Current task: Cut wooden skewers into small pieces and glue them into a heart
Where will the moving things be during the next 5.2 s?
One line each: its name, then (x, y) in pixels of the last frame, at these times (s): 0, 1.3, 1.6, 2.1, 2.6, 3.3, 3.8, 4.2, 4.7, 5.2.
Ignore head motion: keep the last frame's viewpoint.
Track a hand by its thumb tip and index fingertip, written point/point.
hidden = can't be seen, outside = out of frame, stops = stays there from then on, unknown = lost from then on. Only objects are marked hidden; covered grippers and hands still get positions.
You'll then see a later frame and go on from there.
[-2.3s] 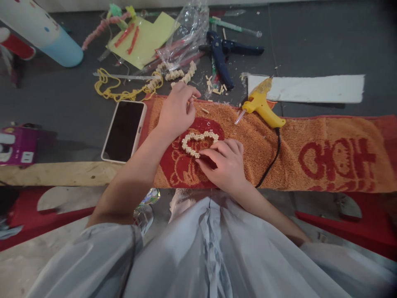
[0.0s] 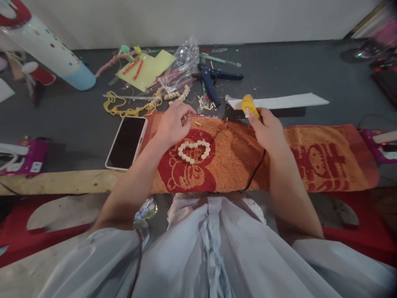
yellow hot glue gun: (249, 108) (285, 97) (274, 102) (270, 103) (270, 104) (245, 135) (229, 147) stops
left hand: (187, 119)/(194, 117) (181, 148)/(189, 146) (187, 167)/(188, 164) (196, 163)/(188, 172) (194, 163)/(188, 169) (190, 168)/(185, 164) stops
right hand: (250, 114)/(249, 115) (284, 100)/(267, 105) (274, 105)/(258, 110) (269, 110)/(253, 113) (268, 112)/(252, 115) (249, 146)/(242, 154) (232, 158)/(233, 168) (230, 159)/(238, 170) (232, 159)/(235, 169) (231, 159)/(235, 168)

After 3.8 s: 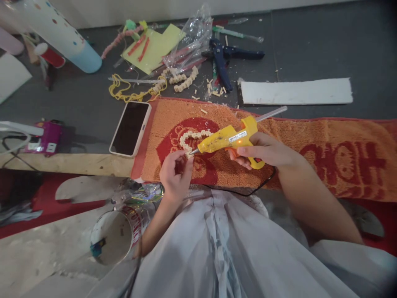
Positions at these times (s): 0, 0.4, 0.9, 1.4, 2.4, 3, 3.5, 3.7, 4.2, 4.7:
yellow hot glue gun: (234, 138) (234, 138) (234, 139) (234, 138) (235, 139) (237, 136) (280, 101) (271, 108) (269, 114) (269, 114)
small cluster of cut skewer pieces: (189, 154) (189, 155) (190, 155) (190, 155) (190, 155) (189, 155) (193, 157) (196, 158) (196, 159) (196, 161)
left hand: (189, 159)/(185, 154) (190, 159)/(186, 154) (190, 159)/(186, 155) (190, 159)/(186, 154) (189, 159)/(186, 155) (189, 159)/(185, 156) (193, 160)/(189, 158) (197, 161)/(192, 161) (195, 162)/(194, 165) (190, 167)/(196, 165)
right hand: (236, 152)/(237, 162) (234, 152)/(243, 165) (235, 153)/(239, 163) (235, 152)/(239, 162) (236, 153)/(237, 162) (238, 151)/(238, 160) (270, 116)/(278, 108) (268, 123)/(283, 105) (205, 161)/(207, 163) (198, 165)/(202, 165)

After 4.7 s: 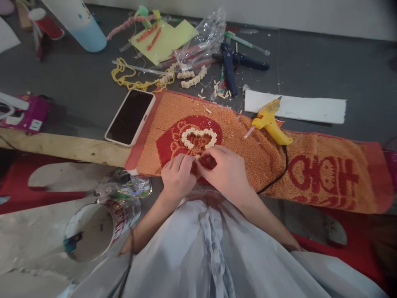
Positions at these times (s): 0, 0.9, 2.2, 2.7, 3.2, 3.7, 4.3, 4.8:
small cluster of cut skewer pieces: (196, 158) (190, 146) stops
left hand: (189, 163)/(195, 162) (183, 151)/(192, 142) (188, 147)/(192, 145) (187, 147)/(193, 145) (187, 147)/(193, 145) (187, 148)/(193, 145) (174, 134)/(173, 139) (161, 127)/(163, 138)
right hand: (198, 161)/(202, 162) (200, 152)/(201, 153) (198, 152)/(202, 158) (197, 151)/(198, 155) (197, 151)/(198, 156) (197, 151)/(199, 157) (202, 152)/(206, 160) (201, 148)/(205, 148)

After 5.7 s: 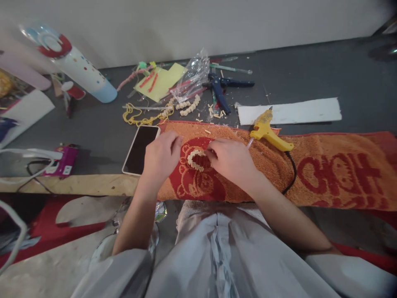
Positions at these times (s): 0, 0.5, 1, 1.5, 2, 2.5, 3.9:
left hand: (180, 139)/(179, 148) (189, 115)/(188, 118) (195, 126)/(198, 126) (199, 132)/(206, 128) (200, 132)/(203, 134) (199, 130)/(203, 130) (192, 124)/(197, 124)
right hand: (210, 150)/(211, 155) (235, 120)/(235, 125) (232, 120)/(235, 126) (229, 126)/(228, 127) (227, 127)/(227, 130) (227, 126)/(227, 129) (232, 122)/(232, 127)

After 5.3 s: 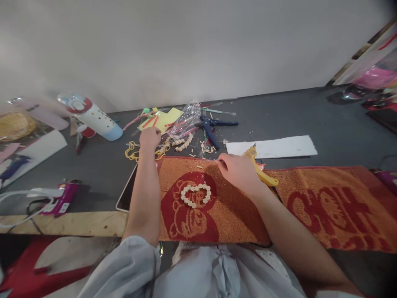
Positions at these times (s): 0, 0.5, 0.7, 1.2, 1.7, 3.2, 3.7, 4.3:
clear skewer wrapper with red print: (169, 127) (170, 127) (167, 126) (159, 124) (165, 100) (226, 135) stops
long wooden skewer: hidden (170, 127) (167, 126) (159, 124) (164, 100) (223, 136) (224, 136) (235, 135)
right hand: (220, 161)/(221, 165) (221, 160)/(221, 165) (221, 160)/(221, 164) (221, 160)/(222, 164) (216, 162)/(216, 167) (248, 133)/(248, 138) stops

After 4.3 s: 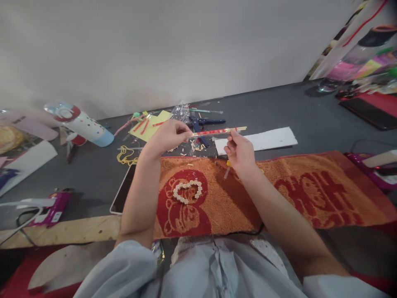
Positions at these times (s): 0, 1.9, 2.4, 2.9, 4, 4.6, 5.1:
yellow hot glue gun: (230, 162) (230, 162) (230, 162) (230, 162) (239, 162) (239, 161) (247, 155)
clear skewer wrapper with red print: (212, 132) hidden (158, 132) (161, 130) hidden hidden hidden
long wooden skewer: (219, 132) (217, 130) (214, 131) (206, 138) (186, 143) stops
right hand: (230, 129)/(232, 135) (250, 125)/(245, 128) (248, 126)/(242, 129) (236, 127)/(233, 131) (247, 166)/(252, 167) (243, 167)/(245, 164) (251, 159)/(250, 156)

